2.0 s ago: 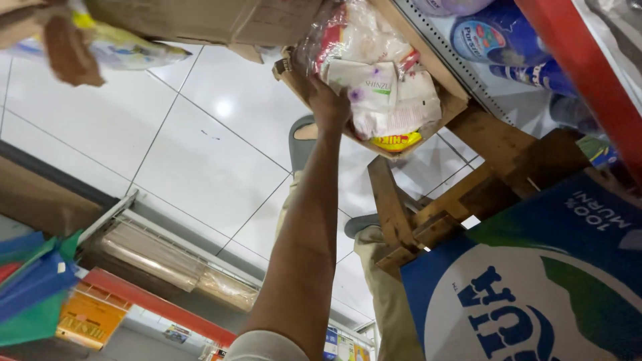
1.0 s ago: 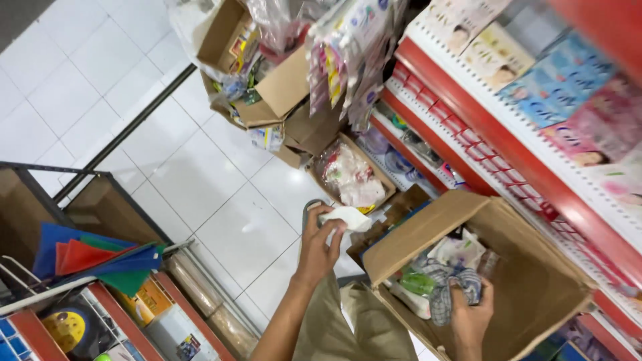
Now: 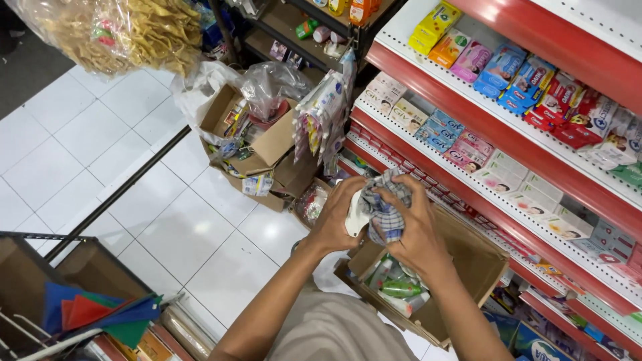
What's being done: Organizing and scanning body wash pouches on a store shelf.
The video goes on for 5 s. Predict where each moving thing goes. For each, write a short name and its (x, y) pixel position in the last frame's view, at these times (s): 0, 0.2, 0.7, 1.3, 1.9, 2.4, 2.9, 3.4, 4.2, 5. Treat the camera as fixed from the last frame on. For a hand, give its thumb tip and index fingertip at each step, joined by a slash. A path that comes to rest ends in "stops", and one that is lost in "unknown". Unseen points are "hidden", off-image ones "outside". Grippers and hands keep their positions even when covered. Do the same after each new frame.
white Shinzui pouch with purple flowers: (356, 214) (354, 202) (359, 194) (365, 195) (370, 208) (370, 217) (413, 257) (381, 245) (373, 223) (367, 171)
blue-grey checkered cloth: (386, 208) (380, 199) (377, 209) (372, 214) (395, 214) (400, 284) (404, 293) stops
black barcode scanner: hidden hidden hidden hidden hidden (421, 232) (421, 232) (421, 232) hidden (441, 227)
left hand: (366, 230)/(369, 184) (363, 219)/(361, 176) (364, 214)/(368, 175) (373, 203)/(374, 173) (376, 223)/(392, 198) (347, 187)/(373, 188) (386, 261)/(383, 220) (367, 246)/(387, 245) (363, 234)/(370, 229) (371, 200)/(372, 182)
right hand: (378, 222)/(383, 192) (368, 215)/(378, 182) (366, 223)/(368, 200) (366, 235)/(371, 212) (391, 232)/(401, 208) (402, 286)/(418, 258) (412, 256)/(414, 246) (442, 232)/(437, 238) (418, 245)/(430, 247) (406, 247)/(413, 230)

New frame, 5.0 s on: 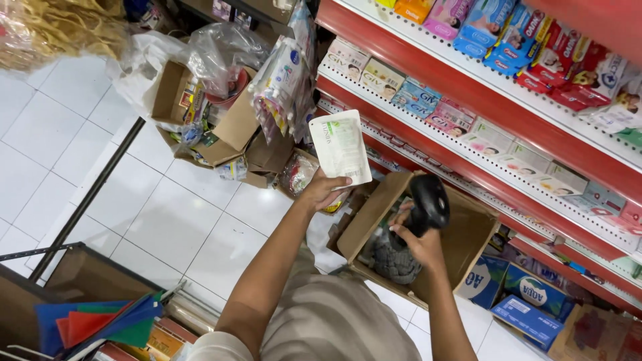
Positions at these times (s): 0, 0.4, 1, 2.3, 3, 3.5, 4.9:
white Shinzui pouch with purple flowers: (341, 149) (330, 137) (331, 138) (345, 221) (388, 169) (527, 38) outside
black barcode scanner: (426, 204) (373, 210) (364, 221) (411, 214) (443, 232) stops
left hand: (350, 181)/(348, 159) (339, 174)/(334, 148) (311, 145)/(335, 140) (337, 225)/(355, 215) (370, 177)/(369, 157) (468, 115)/(478, 6) outside
right hand: (392, 228)/(397, 208) (362, 245)/(366, 233) (358, 246)/(364, 230) (403, 236)/(410, 220) (394, 194)/(399, 172) (486, 115)/(532, 65) outside

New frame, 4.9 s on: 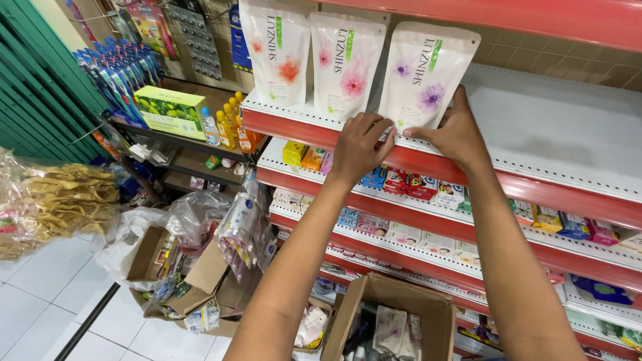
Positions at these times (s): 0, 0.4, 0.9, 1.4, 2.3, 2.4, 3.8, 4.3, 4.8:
white Shinzui pouch with purple flowers: (425, 80) (425, 78) (422, 86) (420, 90) (417, 98) (414, 100) hidden hidden hidden
white Shinzui pouch with purple flowers: (393, 333) (393, 333) (393, 333) (393, 333) (393, 333) (393, 333) (393, 333) (399, 312) (398, 327)
left hand: (393, 131)/(390, 125) (377, 126)/(379, 118) (354, 123)/(355, 113) (341, 250)/(340, 241) (386, 151)/(382, 134) (385, 152)/(381, 136) (354, 338)/(361, 312) (388, 322)/(392, 332) (392, 341)/(388, 345)
right hand: (406, 134)/(438, 86) (405, 124)/(415, 97) (399, 132)/(420, 93) (417, 197)/(461, 185) (405, 125)/(413, 105) (404, 125)/(415, 103) outside outside outside

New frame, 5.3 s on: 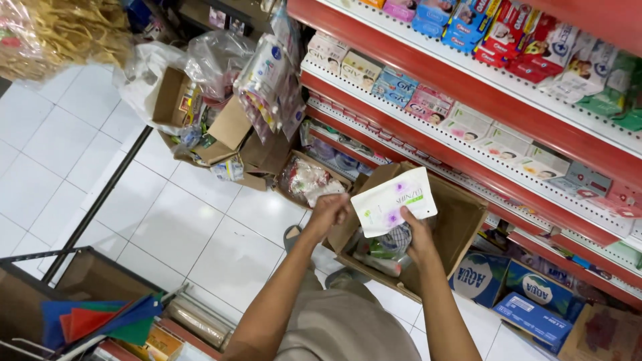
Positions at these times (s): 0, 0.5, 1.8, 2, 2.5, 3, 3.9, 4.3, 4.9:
white Shinzui pouch with purple flowers: (394, 203) (340, 175) (363, 166) (373, 160) (365, 181) (358, 155) (329, 158) (321, 157) (316, 158)
blue-grey checkered cloth: (397, 238) (400, 188) (396, 175) (399, 170) (365, 129) (363, 185) (375, 169) (370, 167) (346, 185)
left hand: (344, 201)/(349, 210) (303, 177)/(344, 157) (332, 177)/(359, 153) (355, 182)/(354, 141) (341, 171)/(380, 172) (330, 163)/(367, 164) (313, 151)/(339, 139) (310, 155)/(334, 140) (305, 151)/(327, 141)
right hand: (403, 209)/(401, 199) (406, 164)/(409, 157) (392, 157)/(391, 152) (385, 158)/(387, 147) (370, 154)/(368, 135) (360, 198)/(354, 190) (377, 180)/(380, 165) (355, 191)/(353, 157) (352, 205)/(344, 175)

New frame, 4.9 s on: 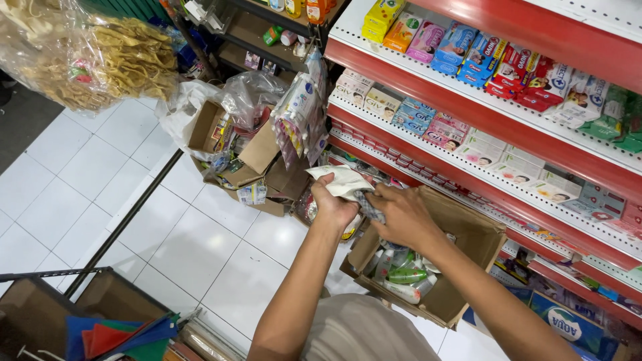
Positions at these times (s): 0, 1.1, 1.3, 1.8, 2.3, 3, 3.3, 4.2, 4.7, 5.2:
white Shinzui pouch with purple flowers: (341, 182) (357, 185) (363, 177) (364, 193) (394, 211) (380, 211) (355, 224) (379, 223) (376, 215) (368, 184)
blue-grey checkered cloth: (369, 205) (388, 191) (389, 184) (417, 232) (404, 247) stops
black barcode scanner: hidden hidden hidden hidden hidden (404, 215) (404, 215) (430, 225) (425, 218) (462, 214)
left hand: (332, 175)/(351, 168) (348, 179)/(366, 173) (356, 178)/(375, 173) (364, 200)/(380, 183) (383, 233)/(392, 215) (398, 223)/(379, 196) (349, 233)/(365, 225) (368, 227)/(380, 227) (363, 215)/(381, 216) (359, 189)/(375, 189)
right hand: (374, 223)/(367, 196) (384, 226)/(375, 196) (371, 224)/(366, 200) (410, 245)/(422, 227) (414, 259)/(416, 250) (384, 251)/(388, 212) (397, 235)/(397, 231) (438, 239)/(447, 236) (431, 223)/(443, 214) (434, 259)/(439, 230)

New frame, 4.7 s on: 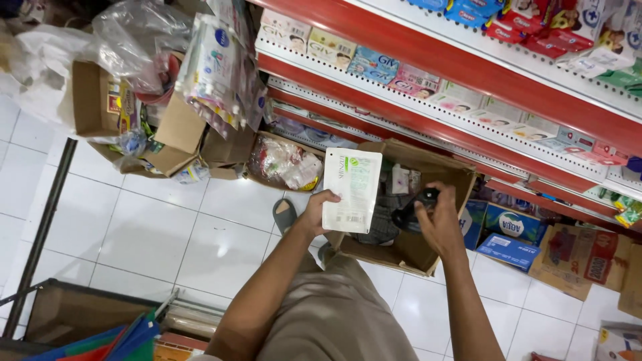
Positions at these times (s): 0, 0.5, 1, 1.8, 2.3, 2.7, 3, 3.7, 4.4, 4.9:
white Shinzui pouch with purple flowers: (351, 191) (337, 158) (354, 133) (355, 127) (339, 149) (355, 188) (388, 165) outside outside outside
black barcode scanner: (416, 209) (459, 201) (432, 218) (409, 208) (404, 207) (385, 234) (412, 256) hidden hidden hidden
left hand: (337, 197)/(356, 188) (327, 168)/(345, 159) (358, 164)/(350, 135) (354, 158)/(353, 131) (345, 178)/(335, 150) (328, 189)/(350, 181) (386, 182)/(374, 142) outside outside outside
right hand: (418, 200)/(429, 187) (426, 244)/(428, 208) (417, 242)/(415, 225) (397, 235)/(397, 217) (403, 222)/(408, 202) (382, 250)/(385, 232) (392, 224)/(403, 169) outside outside outside

